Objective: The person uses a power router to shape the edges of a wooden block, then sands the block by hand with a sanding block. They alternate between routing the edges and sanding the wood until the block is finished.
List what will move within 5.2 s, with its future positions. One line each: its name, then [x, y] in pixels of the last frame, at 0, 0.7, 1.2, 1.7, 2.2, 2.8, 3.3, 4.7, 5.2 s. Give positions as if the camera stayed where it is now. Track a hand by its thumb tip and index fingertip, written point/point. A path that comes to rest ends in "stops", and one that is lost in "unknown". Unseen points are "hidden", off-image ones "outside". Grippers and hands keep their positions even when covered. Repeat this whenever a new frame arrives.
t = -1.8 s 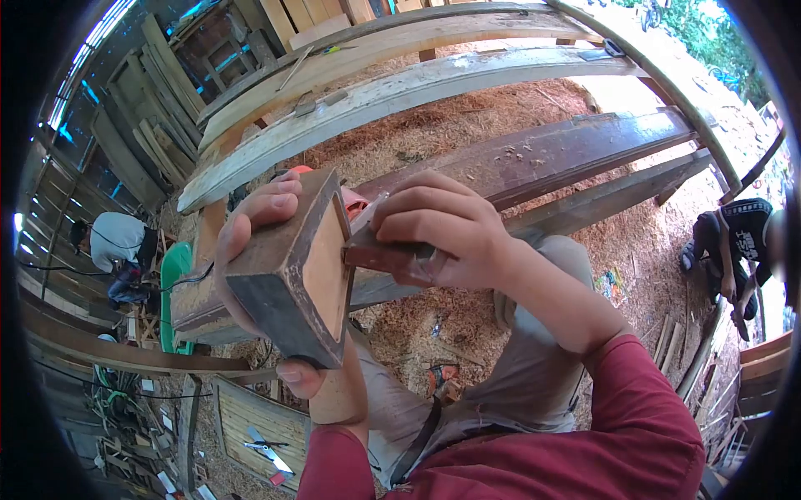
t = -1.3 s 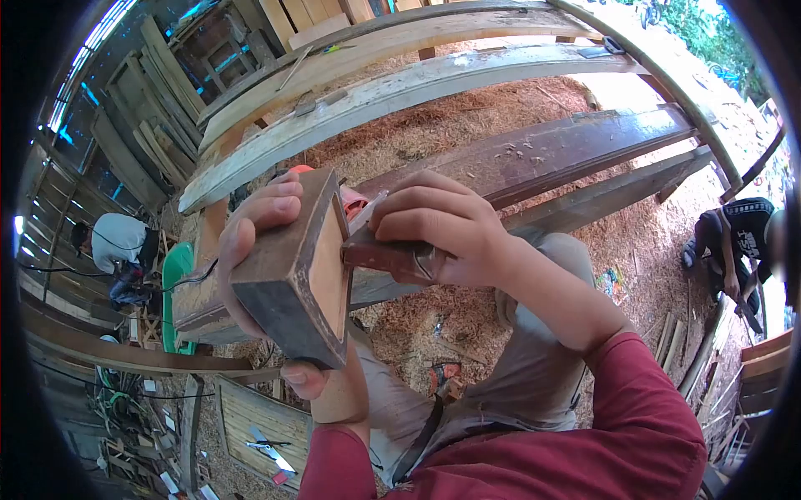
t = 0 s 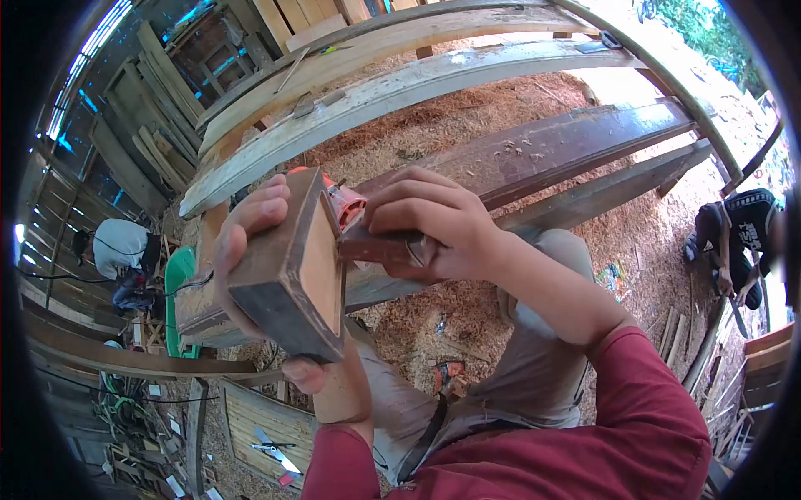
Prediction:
wooden block with rectangular recess: [295, 265] [288, 268] [252, 268] [268, 239] [299, 229] [290, 228] [291, 219] [297, 202] [303, 218]
dark reddish sanding block: [382, 246] [439, 158] [438, 137] [416, 144] [417, 164] [440, 167] [445, 136] [458, 111] [427, 179]
left hand: [306, 419]/[212, 236] [294, 417]/[189, 253] [191, 364]/[162, 221] [173, 262]/[216, 182] [208, 229]/[262, 162] [228, 212]/[302, 153] [225, 210]/[298, 142] [193, 236]/[312, 147] [215, 357]/[226, 144]
right hand: [376, 265]/[376, 240] [417, 180]/[432, 138] [436, 140]/[451, 114] [412, 160]/[429, 126] [416, 178]/[430, 138] [419, 223]/[452, 132] [435, 161]/[455, 111] [451, 122]/[462, 103] [426, 200]/[434, 146]

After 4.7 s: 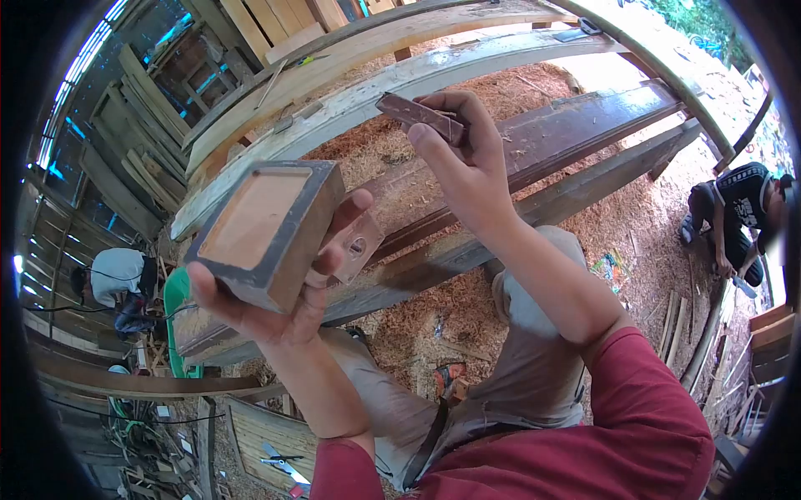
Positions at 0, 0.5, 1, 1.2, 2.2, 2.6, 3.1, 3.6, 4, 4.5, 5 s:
wooden block with rectangular recess: [265, 230] [265, 250] [252, 254] [255, 252] [286, 241] [330, 250] [345, 260] [341, 268] [336, 267] [365, 254] [366, 268]
dark reddish sanding block: [422, 119] [384, 199] [374, 209] [365, 221] [399, 152] [385, 165] [382, 180] [380, 198] [379, 199] [392, 191] [390, 206]
left hand: [171, 273]/[277, 172] [192, 391]/[193, 180] [168, 340]/[195, 190] [171, 328]/[200, 194] [191, 240]/[284, 170] [227, 226]/[289, 176] [243, 225]/[317, 179] [246, 232]/[310, 192] [238, 229]/[314, 192] [264, 218]/[328, 183] [257, 235]/[348, 194]
right hand: [415, 131]/[427, 109] [387, 220]/[385, 166] [375, 234]/[409, 154] [369, 249]/[399, 166] [426, 143]/[420, 124] [392, 181]/[396, 132] [382, 207]/[378, 133] [380, 222]/[377, 165] [378, 217]/[371, 167] [385, 220]/[390, 161] [387, 223]/[392, 170]

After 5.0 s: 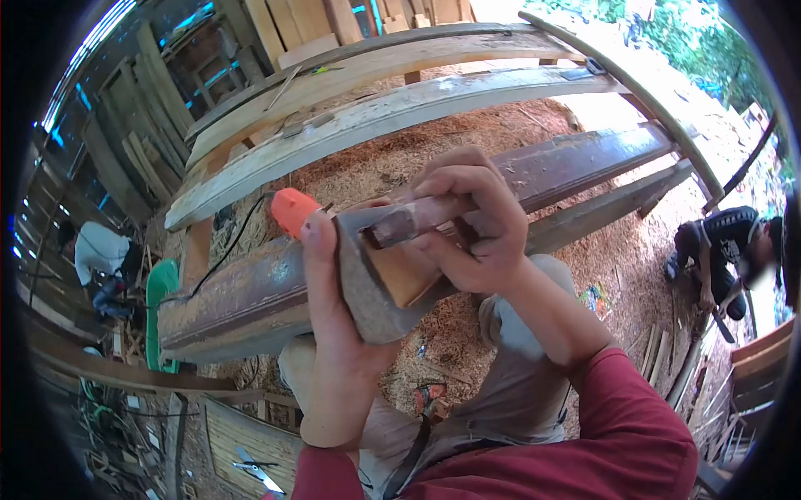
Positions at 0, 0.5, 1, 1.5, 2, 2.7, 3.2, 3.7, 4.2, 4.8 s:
wooden block with rectangular recess: [390, 272] [371, 271] [371, 251] [335, 229] [345, 234] [350, 253] [365, 260] [383, 257] stops
dark reddish sanding block: [419, 217] [416, 213] [436, 173] [443, 150] [448, 164] [407, 205] [414, 209] [425, 202] stops
left hand: [287, 228]/[380, 202] [270, 224]/[358, 197] [276, 226]/[340, 192] [216, 230]/[336, 175] [228, 233]/[303, 178] [240, 238]/[314, 188] [266, 270]/[350, 193] [282, 265]/[357, 198] [298, 272]/[375, 191] [313, 262]/[379, 192]
right hand: [412, 233]/[427, 185] [412, 235]/[423, 179] [430, 197]/[450, 142] [436, 171]/[457, 125] [442, 183]/[471, 132] [390, 220]/[409, 169] [402, 221]/[425, 172] [410, 218]/[430, 169] [409, 222]/[434, 173] [416, 218]/[438, 171]

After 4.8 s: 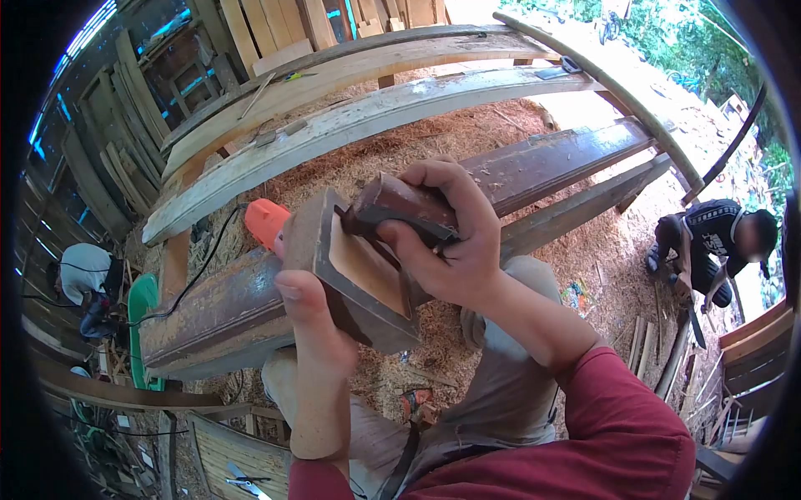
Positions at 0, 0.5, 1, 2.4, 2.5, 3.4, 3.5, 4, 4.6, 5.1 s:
wooden block with rectangular recess: [350, 270] [365, 273] [313, 260] [267, 267] [268, 268] [263, 268] [267, 269] [274, 266] [280, 260] [282, 263]
dark reddish sanding block: [403, 212] [412, 207] [397, 225] [415, 191] [415, 192] [413, 191] [413, 192] [411, 194] [371, 204] [353, 217]
left hand: [278, 283]/[349, 202] [284, 284]/[348, 199] [194, 279]/[263, 202] [190, 237]/[293, 191] [188, 237]/[291, 191] [195, 230]/[307, 189] [192, 232]/[306, 187] [182, 237]/[294, 185] [161, 278]/[239, 190] [162, 303]/[234, 210]
right hand: [388, 228]/[409, 178] [393, 218]/[418, 169] [381, 236]/[395, 182] [458, 185]/[464, 148] [457, 187]/[463, 150] [460, 192]/[463, 153] [458, 193]/[464, 156] [442, 198]/[452, 162] [369, 250]/[388, 161] [358, 255]/[356, 194]

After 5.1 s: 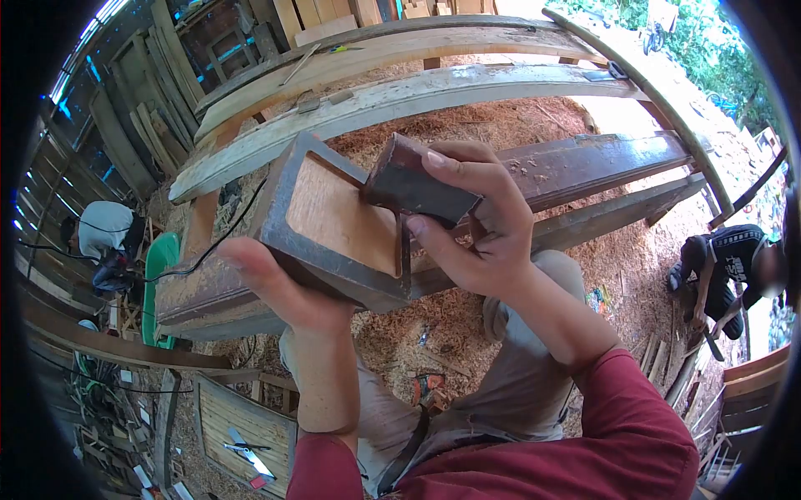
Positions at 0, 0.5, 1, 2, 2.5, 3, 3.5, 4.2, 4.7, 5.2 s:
wooden block with rectangular recess: [333, 224] [344, 227] [362, 236] [243, 255] [284, 255] [314, 263] [214, 243] [256, 259] stops
dark reddish sanding block: [421, 184] [420, 187] [423, 187] [422, 197] [409, 204] [395, 207] [461, 134] [387, 173] [269, 324] [239, 457]
left hand: [194, 253]/[283, 165] [216, 249]/[295, 169] [230, 268]/[318, 158] [126, 339]/[178, 175] [229, 396]/[187, 188] [372, 401]/[198, 202] [132, 323]/[149, 196] [213, 244]/[216, 246] [147, 359]/[152, 341] [241, 473]/[243, 468]
right hand: [417, 224]/[429, 159] [413, 219]/[432, 174] [419, 216]/[441, 178] [416, 229]/[434, 174] [400, 234]/[427, 166] [384, 244]/[414, 181] [445, 149]/[482, 115] [365, 197]/[386, 150] [274, 342]/[237, 318] [229, 458]/[216, 450]

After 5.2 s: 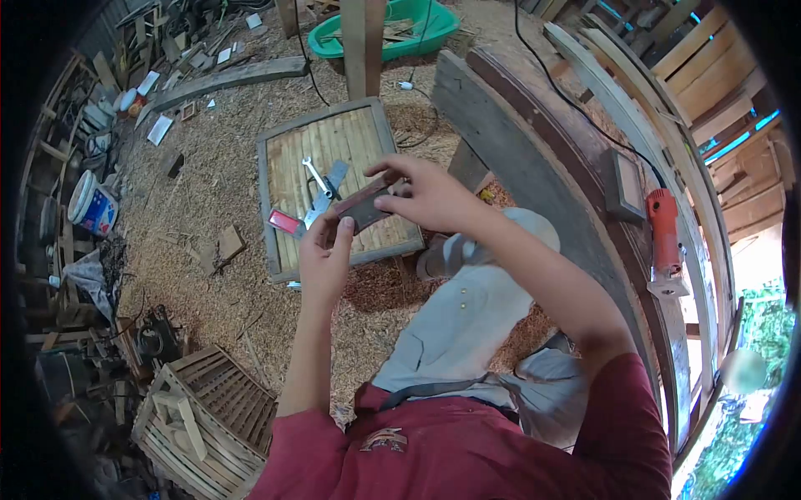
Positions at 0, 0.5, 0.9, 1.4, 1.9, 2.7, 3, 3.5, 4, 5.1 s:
orange power router: [665, 237] [665, 237] [665, 237] [663, 240] [670, 247] [686, 244] [718, 196] hidden [583, 401] [275, 214]
left hand: [348, 220]/[346, 216] [350, 227]/[335, 219] [491, 209]/[488, 199] [638, 220]/[640, 194] [639, 239]/[646, 213] [447, 314]/[439, 290] [324, 360]/[317, 341] outside outside/[411, 425] [219, 180]/[260, 160]
right hand: [382, 202]/[373, 176] [469, 190]/[464, 163] [714, 246]/[711, 221] [672, 228]/[661, 244] [699, 237]/[674, 247] [683, 255]/[674, 261] [718, 212]/[705, 210] unknown

